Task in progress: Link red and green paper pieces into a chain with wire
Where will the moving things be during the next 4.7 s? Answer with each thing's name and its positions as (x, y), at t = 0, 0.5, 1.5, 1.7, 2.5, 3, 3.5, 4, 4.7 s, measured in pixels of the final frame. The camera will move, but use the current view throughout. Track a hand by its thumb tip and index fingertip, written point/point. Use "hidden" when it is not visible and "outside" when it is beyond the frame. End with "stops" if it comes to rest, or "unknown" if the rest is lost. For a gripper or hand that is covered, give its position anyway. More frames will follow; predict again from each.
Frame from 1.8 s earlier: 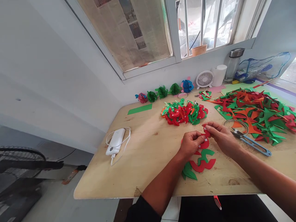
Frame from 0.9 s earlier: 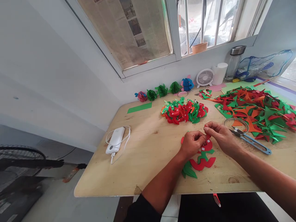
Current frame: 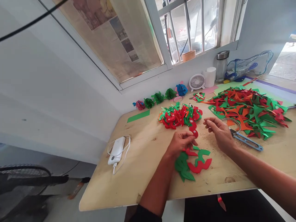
red wavy paper piece: (194, 129) (177, 119) hidden hidden hidden hidden hidden hidden hidden
green wavy paper piece: (196, 149) (196, 149) (192, 155) (188, 148) (191, 138) (197, 138) (192, 142) stops
left hand: (198, 137)/(197, 140) (182, 123)/(181, 121) (190, 146)/(190, 145) (188, 140)/(187, 140) (190, 134)/(189, 129) (194, 139)/(194, 138) stops
right hand: (207, 121)/(205, 123) (199, 130)/(197, 130) (199, 137)/(196, 137) (199, 137)/(196, 137) (198, 135)/(199, 139) (197, 136)/(199, 140) (203, 129)/(202, 132) (233, 128)/(230, 127) (232, 129)/(233, 131)

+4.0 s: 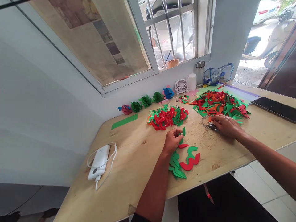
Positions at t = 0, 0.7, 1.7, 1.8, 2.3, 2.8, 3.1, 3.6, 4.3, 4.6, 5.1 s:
green wavy paper piece: (183, 134) (183, 133) (174, 130) (174, 130) (175, 130) (176, 129) (176, 129) (176, 128) (176, 128) (176, 130) (178, 128)
left hand: (184, 136)/(184, 134) (184, 136)/(183, 133) (183, 132)/(184, 127) (184, 133)/(184, 127) (184, 133)/(185, 129) (183, 131)/(184, 132) (183, 132)/(184, 132) (183, 131)/(184, 133) (182, 129)/(182, 132) stops
right hand: (213, 122)/(211, 122) (213, 123)/(213, 125) (183, 128)/(184, 128) (183, 127)/(184, 129) (184, 128)/(185, 130) (184, 130)/(185, 132) (184, 131)/(185, 133) (183, 130)/(184, 132) (184, 126)/(184, 130) (182, 129)/(184, 131) (184, 127)/(186, 129)

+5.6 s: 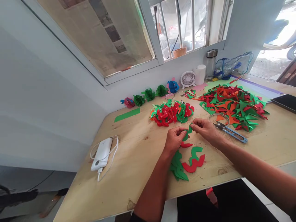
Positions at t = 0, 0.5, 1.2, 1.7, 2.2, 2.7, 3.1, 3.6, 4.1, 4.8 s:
green wavy paper piece: (188, 133) (188, 131) (188, 131) (188, 131) (188, 132) (188, 131) (188, 131) (188, 131) (183, 129) (181, 127)
left hand: (189, 131)/(189, 131) (189, 131)/(189, 133) (188, 132)/(188, 133) (188, 132)/(189, 134) (188, 132)/(189, 133) (188, 132)/(188, 133) (188, 132)/(189, 134) (188, 132)/(189, 133) (184, 128)/(185, 126) (182, 128)/(182, 124)
right hand: (190, 125)/(193, 129) (192, 123)/(192, 127) (220, 118)/(218, 119) (224, 125)/(218, 124) (222, 125)/(218, 125) (222, 125)/(220, 125) (221, 124)/(222, 125) (223, 123)/(224, 125) (214, 121)/(216, 123) (182, 128)/(185, 130)

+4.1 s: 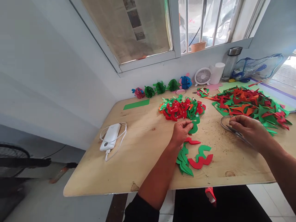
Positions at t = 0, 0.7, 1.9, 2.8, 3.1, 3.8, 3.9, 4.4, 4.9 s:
right hand: (228, 123)/(230, 125) (194, 125)/(196, 127) (197, 124)/(198, 127) (198, 124)/(198, 126) (197, 124)/(198, 126) (197, 124)/(198, 126) stops

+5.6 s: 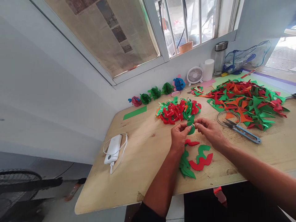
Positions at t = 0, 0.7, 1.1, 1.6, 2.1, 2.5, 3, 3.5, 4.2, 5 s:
green wavy paper piece: (191, 125) (194, 124) (193, 125) (195, 129) (197, 134) stops
blue thread snips: (242, 131) (242, 131) (242, 128) (241, 125) (238, 121) (232, 125) (219, 127) (211, 121) (210, 117) (215, 112)
thin ring of white tape: (228, 118) (228, 118) (228, 118) (228, 118) (228, 119) (228, 119) (207, 125) (199, 127) (195, 126) (189, 123)
left hand: (193, 126)/(191, 126) (195, 128)/(194, 129) (194, 128)/(193, 128) (194, 131)/(195, 131) (191, 132)/(193, 132) (190, 130)/(193, 130) (194, 128)/(196, 120) (195, 128)/(199, 129) (198, 130)/(199, 128) (189, 125)/(191, 122)
right hand: (195, 124)/(193, 124) (197, 121)/(197, 126) (223, 122)/(223, 122) (237, 128)/(236, 123) (230, 121)/(229, 123) (235, 129)/(229, 124) (214, 131)/(217, 132) (206, 127)/(208, 130) (203, 121)/(205, 125) (208, 114)/(205, 116)

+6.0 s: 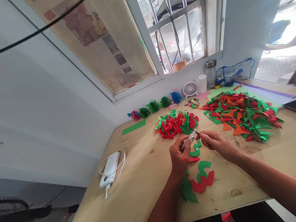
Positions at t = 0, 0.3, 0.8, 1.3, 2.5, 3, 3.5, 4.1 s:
right hand: (199, 134)/(197, 142) (200, 134)/(198, 143) (198, 136)/(197, 142) (199, 135)/(199, 141) (197, 138)/(195, 140) stops

